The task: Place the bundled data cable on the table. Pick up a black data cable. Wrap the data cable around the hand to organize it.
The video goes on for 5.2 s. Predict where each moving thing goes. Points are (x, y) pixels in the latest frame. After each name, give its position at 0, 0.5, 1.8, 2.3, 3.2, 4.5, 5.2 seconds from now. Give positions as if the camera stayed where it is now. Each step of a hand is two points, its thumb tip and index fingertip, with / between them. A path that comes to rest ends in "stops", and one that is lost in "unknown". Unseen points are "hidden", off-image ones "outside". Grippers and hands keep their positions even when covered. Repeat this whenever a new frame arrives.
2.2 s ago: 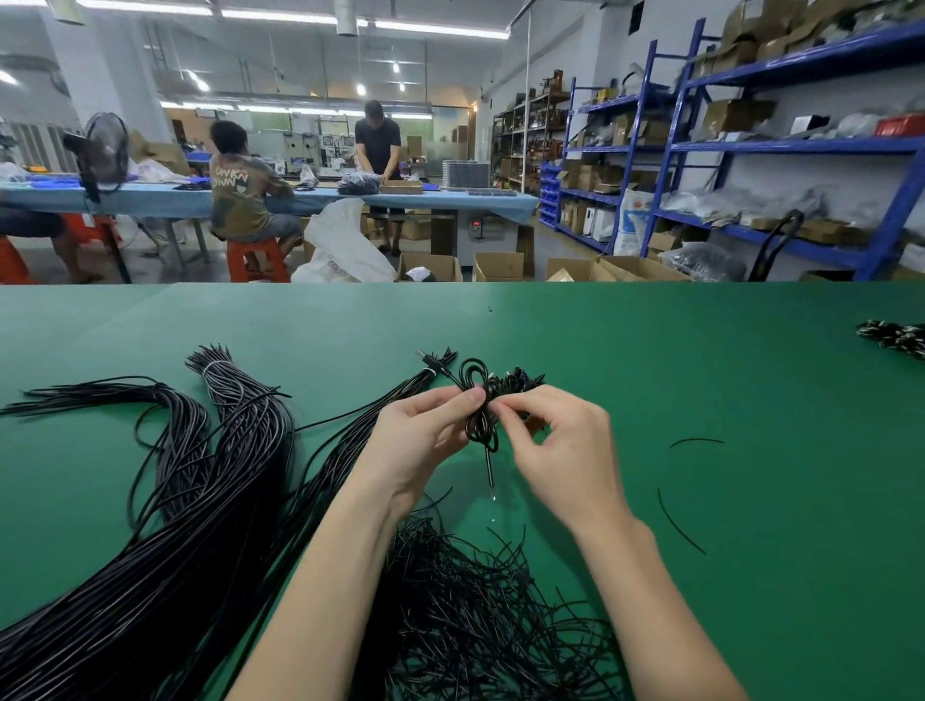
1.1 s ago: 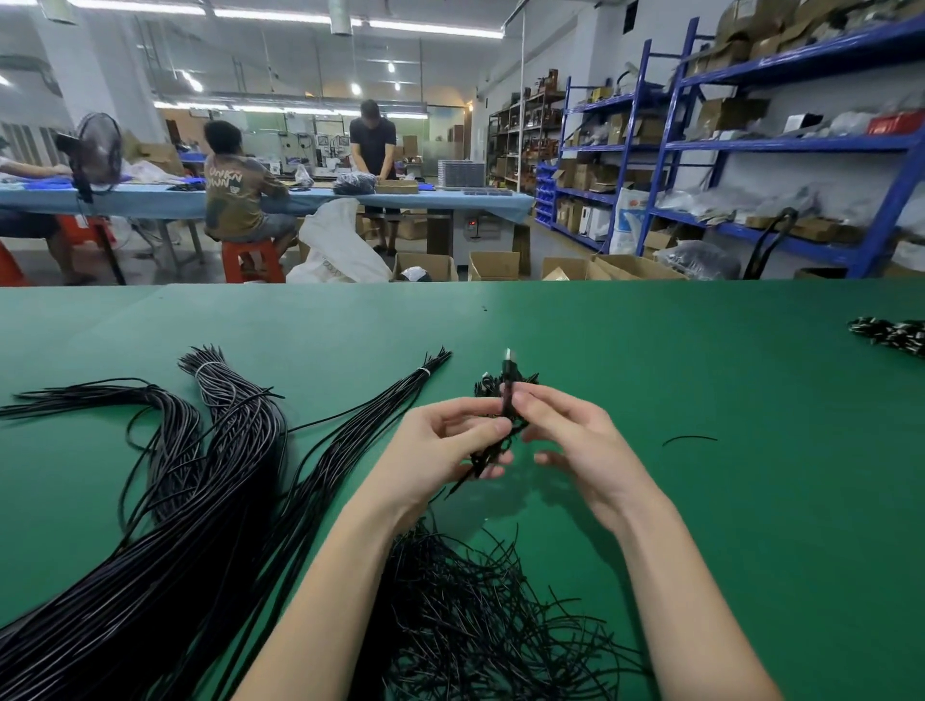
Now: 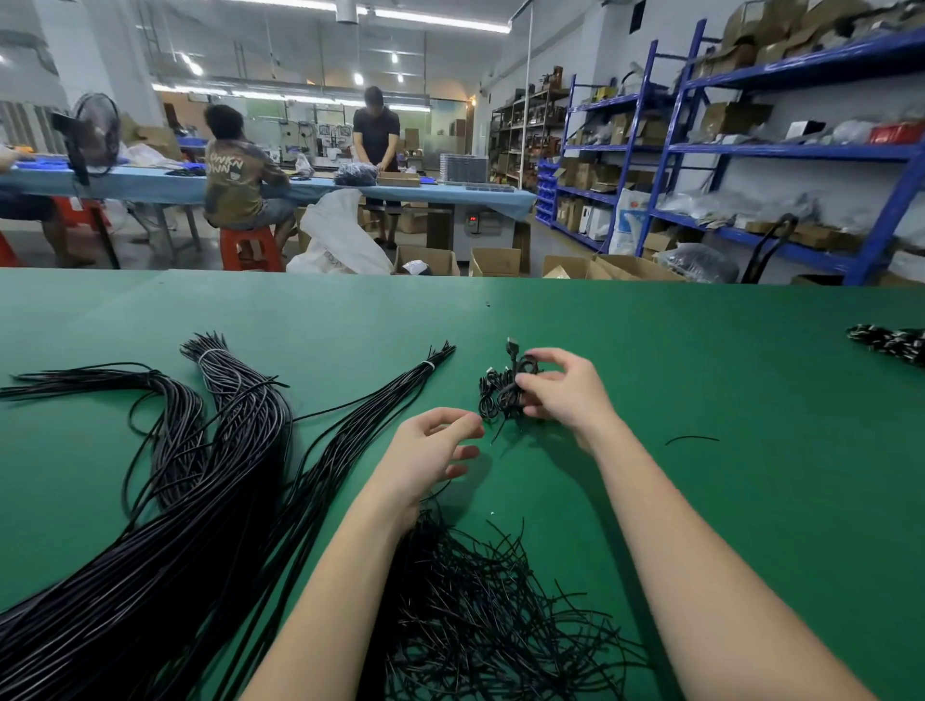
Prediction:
black USB data cable: hidden hidden hidden (409, 432) (421, 466) (539, 474) (509, 497)
black USB data cable: hidden hidden hidden hidden hidden (453, 516) (473, 520)
left hand: (477, 415)/(482, 418) (477, 415)/(482, 423) (390, 449)/(369, 445) (411, 433)/(408, 442) (401, 425)/(396, 395) (409, 402)/(407, 403) (502, 496)/(498, 492)
right hand: (518, 379)/(524, 357) (510, 389)/(511, 370) (508, 476)/(502, 476) (446, 452)/(440, 451) (413, 446)/(413, 440) (521, 465)/(543, 437) (499, 486)/(500, 476)

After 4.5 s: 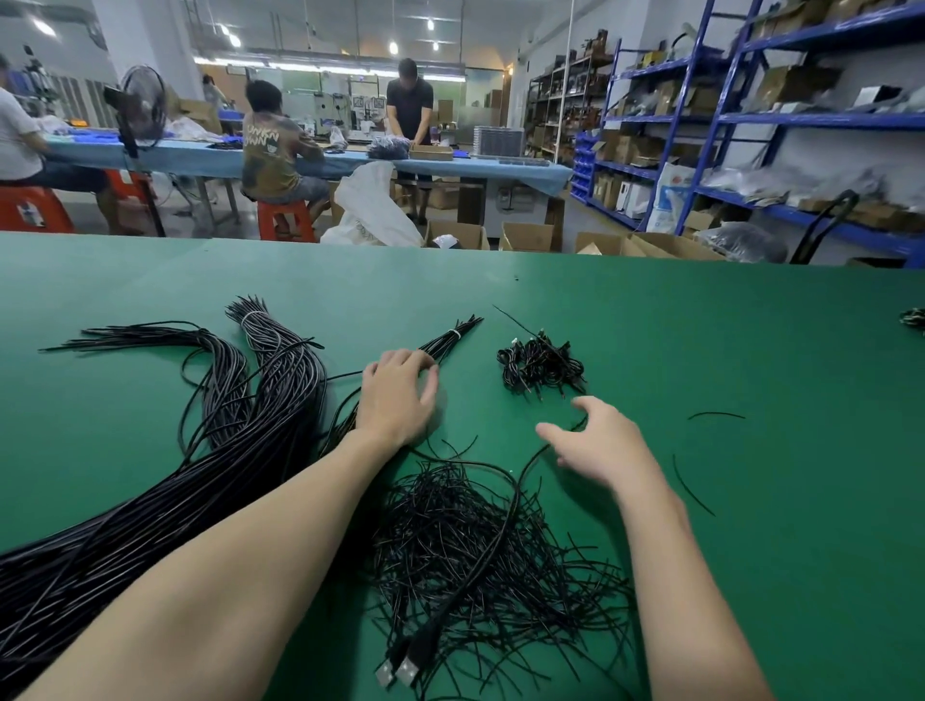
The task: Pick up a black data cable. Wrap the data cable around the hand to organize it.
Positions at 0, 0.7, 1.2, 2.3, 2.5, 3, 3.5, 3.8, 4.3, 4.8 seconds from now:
black USB data cable: (556, 438) (525, 456) (542, 434) (512, 447) (511, 441) (509, 427) (543, 397) (555, 386) (527, 376) (494, 403)
black USB data cable: (470, 463) (487, 458) (432, 463) (489, 433) (499, 420) (407, 418) (358, 495) (399, 636) stops
left hand: (434, 366)/(432, 367) (518, 454)/(514, 450) (417, 475)/(418, 476) (502, 428)/(493, 449) (503, 411)/(495, 434) (495, 399)/(494, 426) (405, 442)/(370, 455) (452, 381)/(449, 369) (513, 323)/(542, 355) (492, 331)/(546, 343)
right hand: (538, 428)/(562, 404) (516, 445)/(518, 437) (542, 416)/(537, 407) (506, 416)/(490, 411) (512, 439)/(498, 430) (492, 404)/(490, 406) (537, 390)/(539, 384) (538, 390)/(535, 378) (526, 373)/(529, 387) (501, 416)/(501, 423)

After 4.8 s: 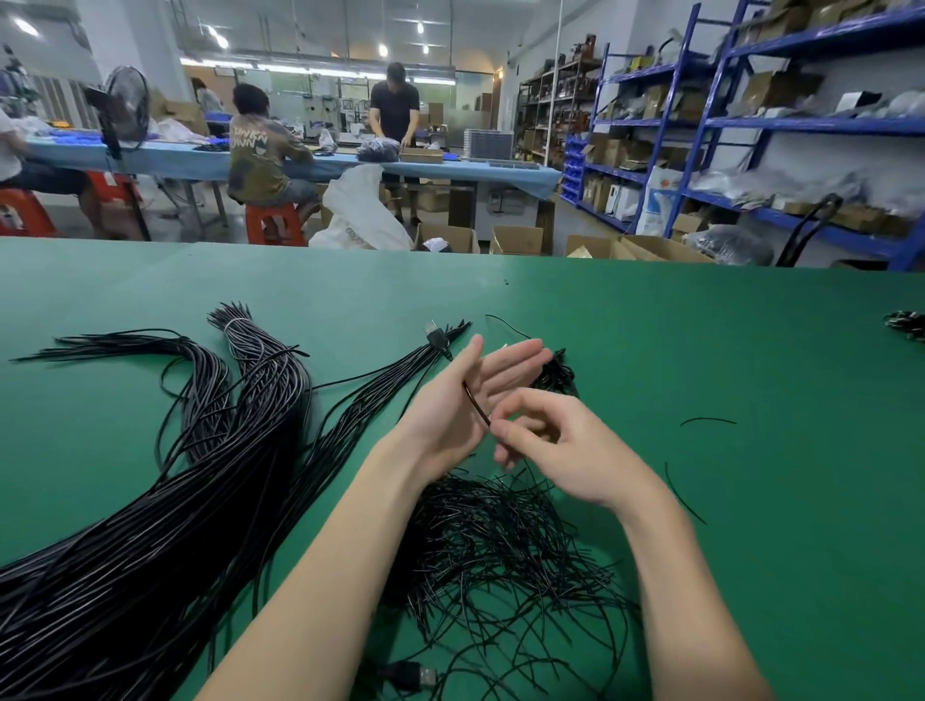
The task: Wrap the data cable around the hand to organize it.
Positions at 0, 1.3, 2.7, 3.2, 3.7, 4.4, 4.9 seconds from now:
black USB data cable: (483, 413) (464, 384) (462, 417) (467, 400) (472, 414) (501, 418) (501, 397)
left hand: (481, 339)/(536, 351) (424, 319)/(476, 316) (485, 346)/(551, 391) (483, 345)/(525, 390) (511, 375)/(523, 392) (531, 388)/(521, 421) (508, 359)/(495, 386)
right hand: (490, 427)/(490, 435) (477, 401)/(460, 406) (517, 441)/(515, 445) (512, 356)/(499, 358) (492, 398)/(492, 403) (464, 346)/(479, 392) (494, 308)/(497, 354)

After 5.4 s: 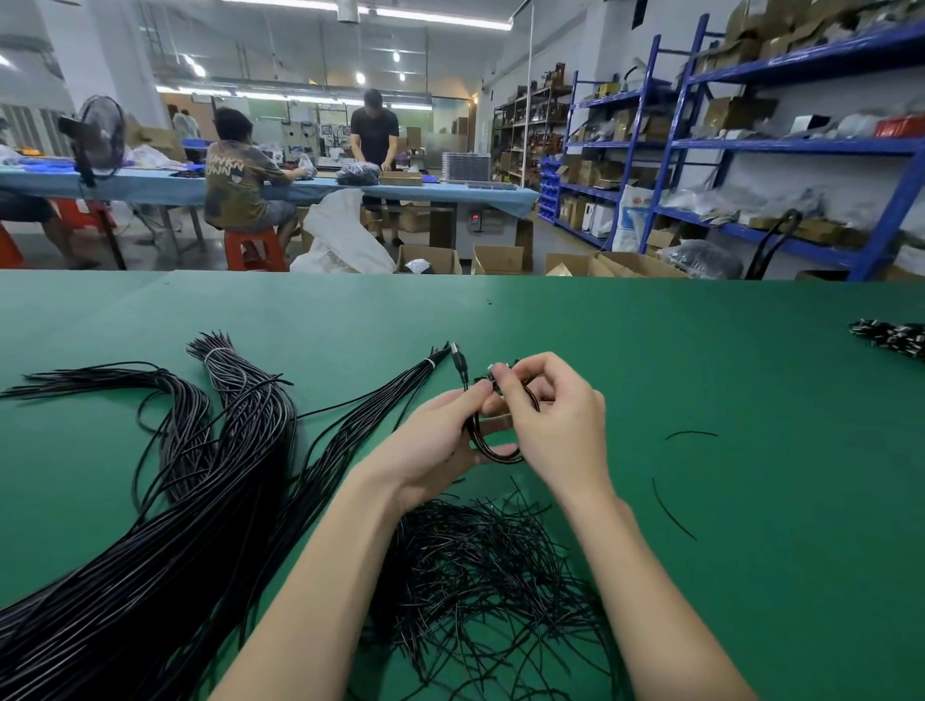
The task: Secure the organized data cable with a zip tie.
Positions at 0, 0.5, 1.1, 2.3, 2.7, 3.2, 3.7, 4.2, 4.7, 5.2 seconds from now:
black USB data cable: (496, 419) (491, 418) (490, 405) (485, 421) (504, 443) (523, 422) (521, 436) (525, 443) (545, 445) (552, 426)
left hand: (496, 382)/(495, 411) (487, 384)/(504, 394) (478, 377)/(489, 395) (494, 380)/(494, 398) (539, 419)/(550, 435) (542, 424)/(564, 440) (528, 414)/(521, 425) (546, 424)/(540, 433) (573, 440)/(577, 448) (546, 433)/(561, 442)
right hand: (497, 366)/(507, 387) (510, 380)/(502, 389) (463, 438)/(458, 445) (507, 465)/(506, 427) (524, 405)/(518, 402) (505, 403)/(518, 408) (530, 402)/(535, 416) (535, 397)/(529, 412) (551, 394)/(547, 408) (545, 410)/(545, 412)

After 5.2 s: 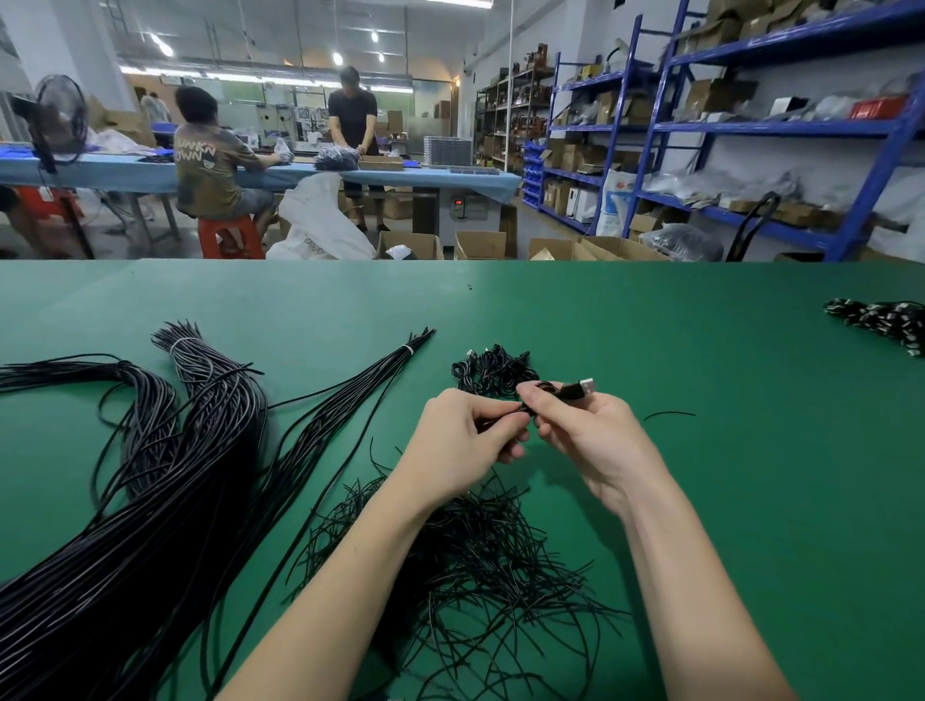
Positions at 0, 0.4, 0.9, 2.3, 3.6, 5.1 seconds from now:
black USB data cable: (526, 408) (522, 420) (496, 401) (494, 384) (513, 372) (504, 359)
short black twist tie: hidden hidden hidden (485, 381) (517, 375) (511, 367)
left hand: (521, 415)/(535, 424) (530, 417)/(538, 426) (504, 409)/(504, 410) (492, 382)/(490, 372) (512, 383)/(512, 368) (490, 363)/(504, 358)
right hand: (519, 391)/(520, 394) (523, 396)/(521, 392) (509, 411)/(516, 408) (510, 394)/(491, 392) (519, 385)/(518, 383) (505, 375)/(502, 375)

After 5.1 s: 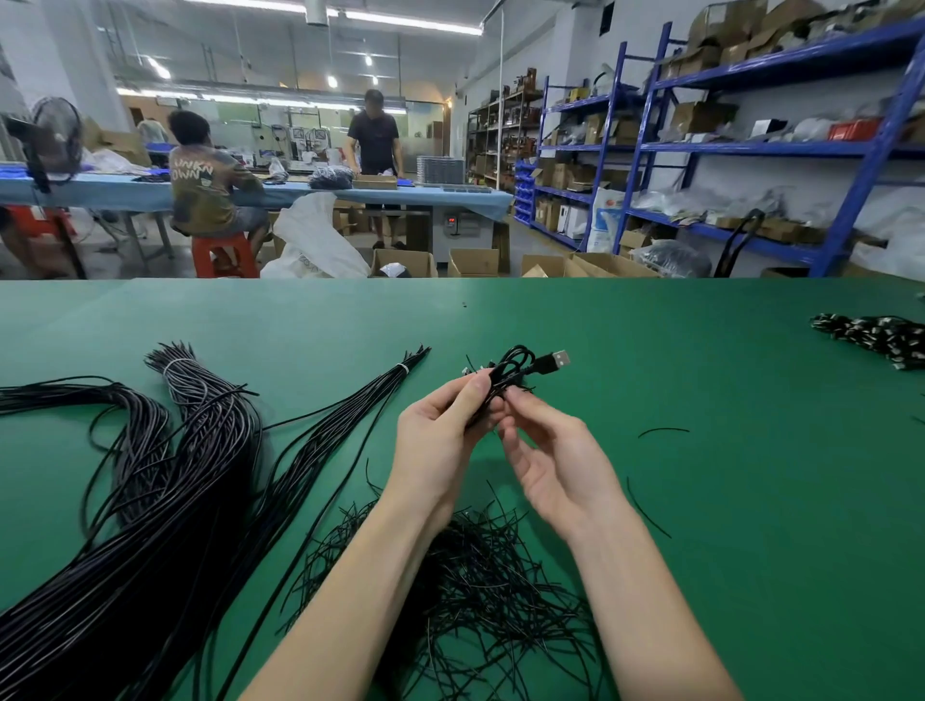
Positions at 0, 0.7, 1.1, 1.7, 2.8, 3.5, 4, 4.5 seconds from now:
black USB data cable: (500, 380) (508, 399) (527, 455) (529, 503) (494, 429) (495, 427) (501, 424) (498, 431)
short black twist tie: (507, 389) (504, 414) (508, 447) (526, 493) (508, 410) (509, 411) (507, 405) (503, 419)
left hand: (486, 385)/(500, 380) (498, 392)/(498, 393) (506, 447)/(506, 447) (518, 501)/(524, 506) (503, 423)/(507, 422) (506, 408)/(507, 410) (502, 410)/(509, 411) (509, 421)/(513, 429)
right hand: (502, 397)/(499, 396) (503, 424)/(497, 423) (511, 464)/(503, 453) (527, 490)/(515, 489) (512, 412)/(507, 409) (511, 416)/(507, 414) (514, 411)/(510, 412) (503, 419)/(507, 418)

